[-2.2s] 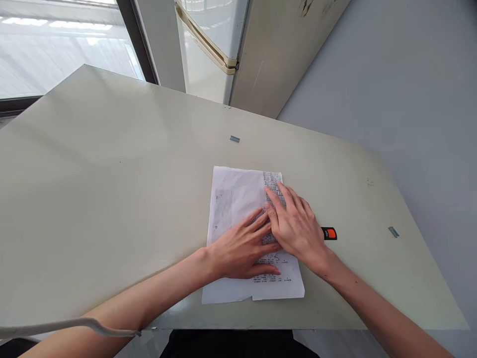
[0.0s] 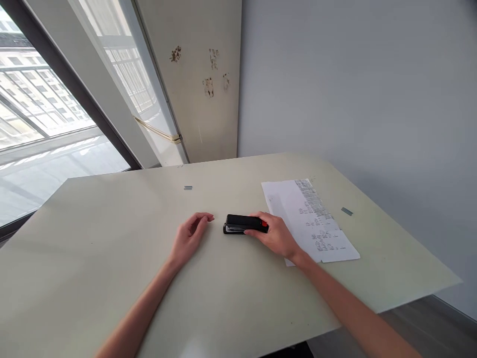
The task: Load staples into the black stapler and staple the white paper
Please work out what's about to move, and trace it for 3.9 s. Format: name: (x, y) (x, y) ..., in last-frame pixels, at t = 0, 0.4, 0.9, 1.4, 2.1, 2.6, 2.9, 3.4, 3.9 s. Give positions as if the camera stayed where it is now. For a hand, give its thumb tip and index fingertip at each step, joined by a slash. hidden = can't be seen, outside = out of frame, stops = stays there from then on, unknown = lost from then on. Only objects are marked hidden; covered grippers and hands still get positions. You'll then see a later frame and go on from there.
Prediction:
black stapler with orange button: (245, 225) (232, 221) (232, 221) (233, 222) (234, 224) (234, 225) (226, 231) (230, 232) (236, 224)
left hand: (234, 212)/(238, 215) (225, 213)/(229, 215) (213, 210)/(217, 214) (210, 208)/(215, 212) (208, 208)/(213, 212) (209, 208)/(216, 211) (209, 211)/(224, 210) (214, 214)/(221, 213) (237, 229)/(243, 215)
right hand: (269, 225)/(271, 217) (258, 214)/(256, 211) (270, 203)/(262, 204) (270, 204)/(262, 205) (270, 204)/(263, 207) (258, 224)/(258, 216) (263, 229)/(249, 229) (265, 231)/(250, 233) (264, 224)/(261, 220)

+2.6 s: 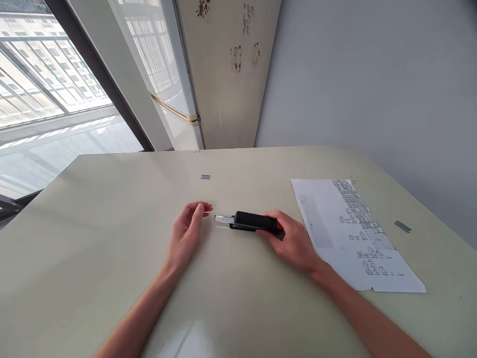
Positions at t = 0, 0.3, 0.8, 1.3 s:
black stapler with orange button: (255, 223) (249, 232) (255, 234) (261, 224)
left hand: (229, 200)/(235, 204) (226, 203)/(244, 203) (233, 208)/(241, 206) (262, 230)/(267, 212)
right hand: (284, 225)/(284, 215) (294, 234)/(281, 234) (298, 238)/(283, 240) (296, 228)/(295, 223)

